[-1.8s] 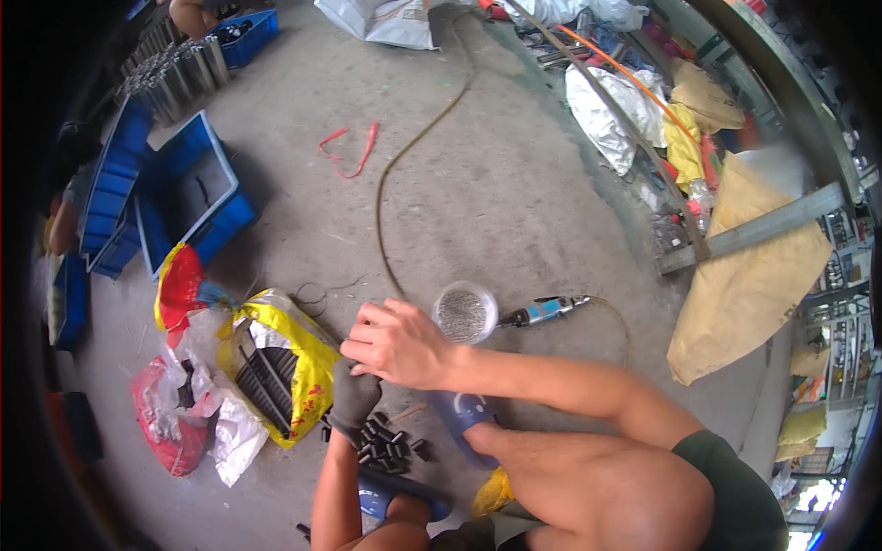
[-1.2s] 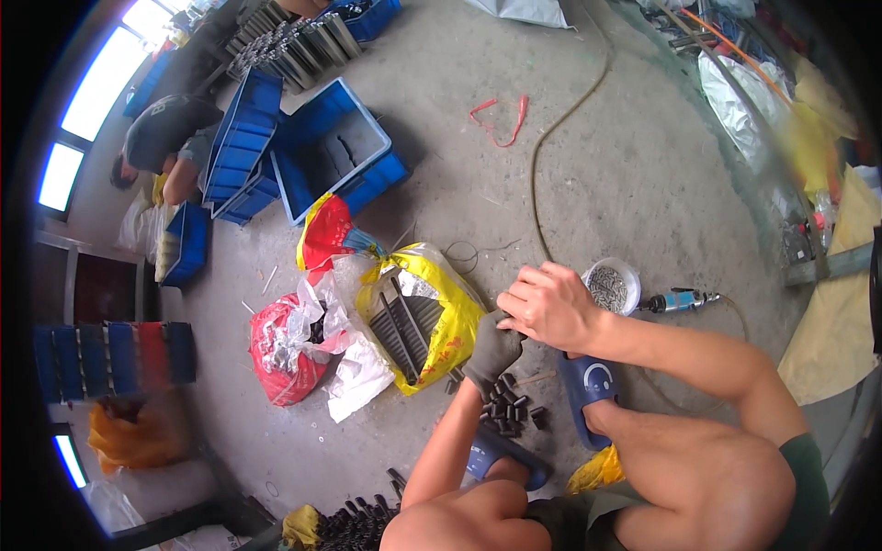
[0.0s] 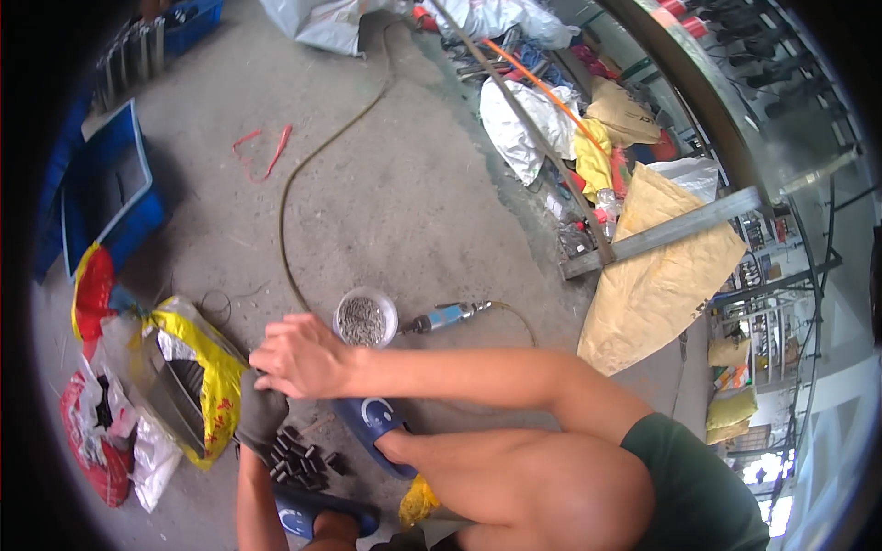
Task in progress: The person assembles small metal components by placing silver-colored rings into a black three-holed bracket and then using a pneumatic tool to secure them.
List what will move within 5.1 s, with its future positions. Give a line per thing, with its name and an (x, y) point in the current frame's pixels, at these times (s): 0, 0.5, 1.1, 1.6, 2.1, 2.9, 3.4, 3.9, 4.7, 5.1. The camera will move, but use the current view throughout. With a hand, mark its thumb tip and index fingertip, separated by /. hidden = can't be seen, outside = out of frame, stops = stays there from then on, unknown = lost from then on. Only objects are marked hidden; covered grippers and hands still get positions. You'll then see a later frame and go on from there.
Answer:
bunch of black rods with end caps: hidden hidden hidden hidden (269, 370) (282, 387) (294, 373) (316, 369) (305, 365) (299, 367)
small silver screws: hidden hidden hidden hidden hidden hidden (376, 320) (361, 319) (307, 352) (300, 369)
left hand: (282, 373)/(285, 368) (286, 380)/(278, 357) (297, 368)/(284, 338) (308, 370)/(301, 362) (297, 379)/(256, 338) (299, 358)/(288, 369) (312, 349)/(300, 359) (335, 357)/(323, 345) (327, 359)/(304, 326) (327, 362)/(299, 327)
right hand: (265, 387)/(275, 369) (266, 384)/(266, 373) (241, 376)/(251, 371) (262, 376)/(274, 367) (256, 380)/(251, 358) (383, 343)/(378, 335) (378, 324)/(374, 313) (366, 322)/(356, 310) (312, 359)/(300, 346) (305, 371)/(298, 364)

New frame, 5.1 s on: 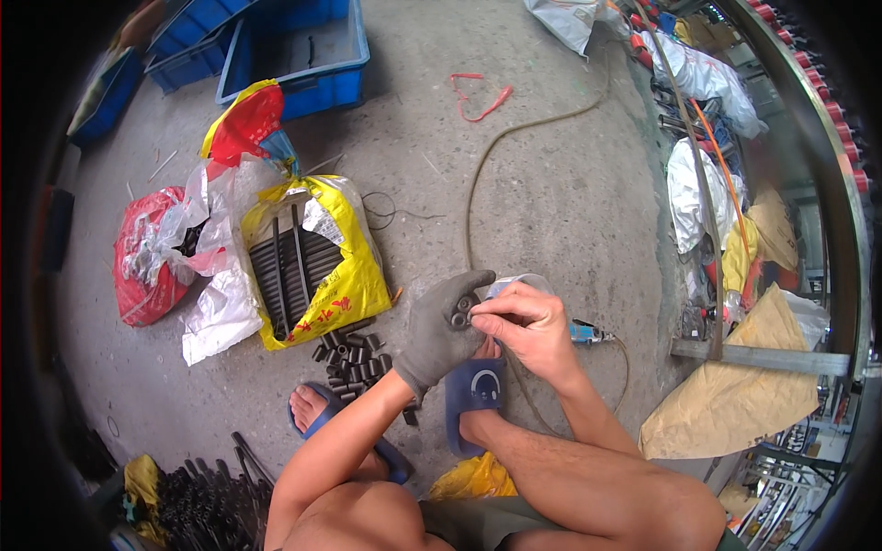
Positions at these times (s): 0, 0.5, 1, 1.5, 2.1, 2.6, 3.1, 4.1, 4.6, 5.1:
bunch of black rods with end caps: (463, 313) (463, 309) (463, 306) (436, 320) (450, 312) (477, 313) (491, 305) (483, 316) (481, 317) (427, 329)
blue pneumatic screwdriver: (582, 332) (582, 332) (582, 332) (582, 332) (611, 334) (645, 280) (609, 304) (635, 326) (622, 304) (593, 328)
small silver screws: (473, 317) (474, 310) (458, 323) (438, 320) (453, 313) hidden hidden hidden hidden hidden
left hand: (495, 322)/(484, 277) (490, 316)/(482, 274) (491, 330)/(479, 279) (473, 309)/(463, 285) (483, 298)/(466, 306) (511, 313)/(505, 298) (515, 322)/(507, 307) (512, 330)/(493, 314) (510, 319)/(489, 319) (539, 318)/(539, 302)
right hand: (477, 321)/(473, 310) (480, 311)/(478, 300) (464, 326)/(467, 315) (579, 322)/(560, 342) (628, 318)/(600, 308) (624, 253)/(615, 221) (526, 282)/(539, 253) (548, 308)/(560, 278) (547, 293)/(551, 285) (507, 332)/(520, 306)

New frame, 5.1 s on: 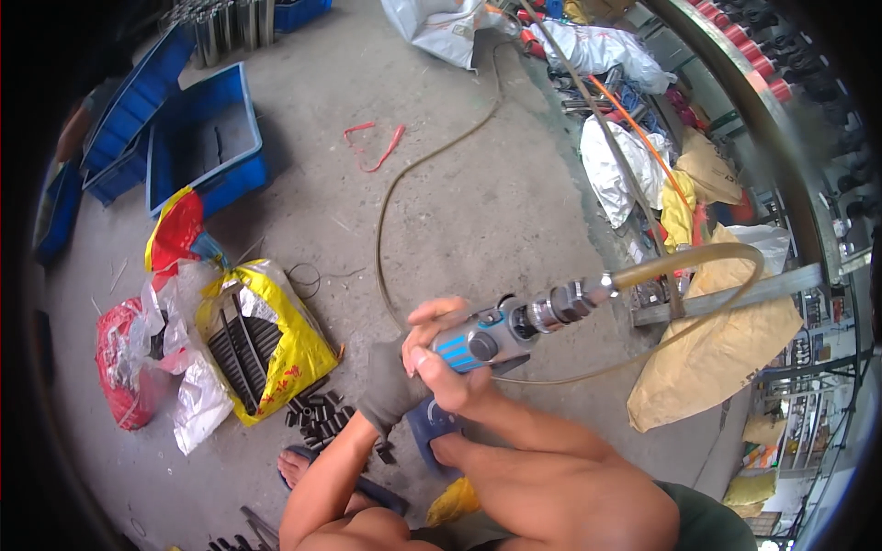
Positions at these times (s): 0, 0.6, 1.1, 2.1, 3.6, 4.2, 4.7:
bunch of black rods with end caps: (357, 375) (294, 405) hidden hidden hidden hidden hidden
blue pneumatic screwdriver: (482, 340) (506, 295) outside (508, 340) stops
bunch of black rods: hidden hidden hidden hidden (208, 363) (370, 368) (373, 371)
left hand: (449, 340)/(453, 324) (316, 407)/(302, 413) unknown
right hand: (407, 363)/(412, 338) (406, 332)/(399, 292) outside (521, 305)/(510, 317) (381, 445)/(379, 442) (417, 380)/(414, 362) (405, 371)/(403, 350)

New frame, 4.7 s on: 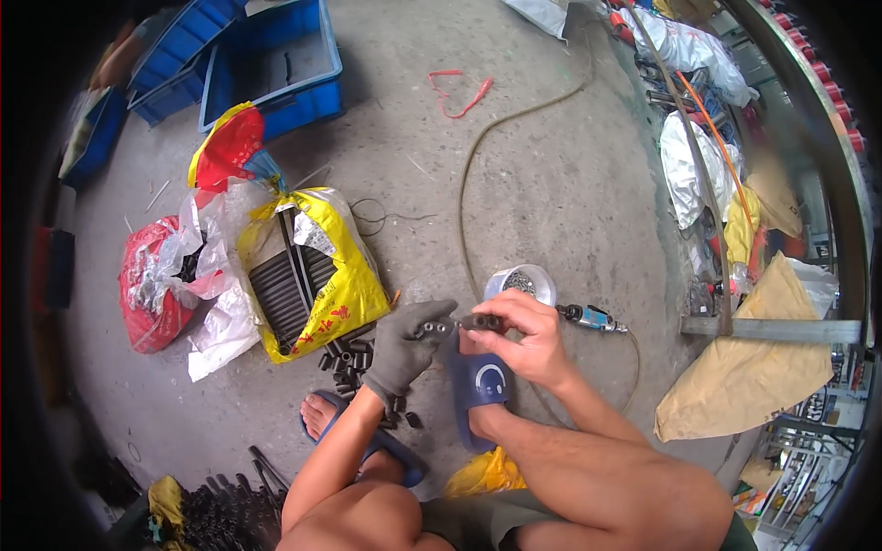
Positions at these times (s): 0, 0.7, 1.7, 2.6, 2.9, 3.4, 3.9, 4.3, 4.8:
bunch of black rods: (436, 328) (411, 291) (398, 269) (418, 288) (447, 298) (454, 293) (443, 296) (410, 300) (433, 298)
black cylindrical caps: (482, 322) (433, 267) (408, 244) (442, 275) hidden hidden hidden hidden hidden
black cylindrical caps: hidden hidden hidden (468, 331) (472, 302) (471, 291) (457, 296) (408, 299) (429, 298)
left hand: (444, 331)/(452, 304) (432, 296)/(437, 277) (424, 273)/(428, 263) (432, 289)/(439, 272) (451, 301)/(457, 281) (457, 302)/(466, 281) (446, 302)/(453, 282) (446, 301)/(410, 233) (466, 285)/(447, 289)
right hand: (476, 334)/(480, 312) (430, 406)/(427, 398) (451, 322)/(450, 323) (461, 340)/(465, 321) (477, 310)/(476, 288) (481, 303)/(491, 290) (457, 305)/(454, 286) (422, 307)/(420, 276) (516, 316)/(509, 306)

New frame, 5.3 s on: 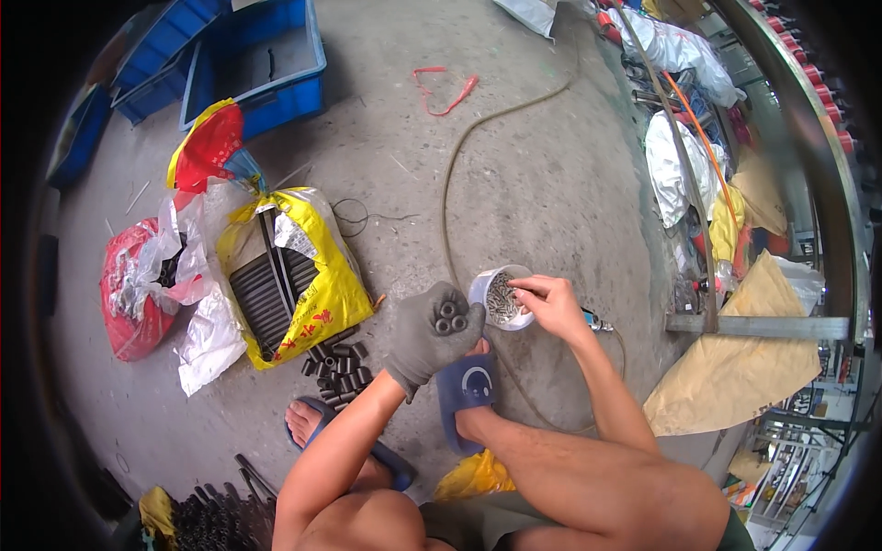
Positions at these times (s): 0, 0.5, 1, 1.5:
black cylindrical caps: (445, 318) (455, 314) (463, 314) (452, 310)
small silver screws: (513, 287) (483, 302) (464, 306) (457, 314)
left hand: (480, 312)/(459, 313) (488, 321)/(476, 269) (486, 324)/(475, 304) (479, 322)/(472, 273)
right hand: (518, 294)/(509, 285) (497, 303)/(487, 293) (472, 316)/(467, 301) (468, 314)/(466, 302)

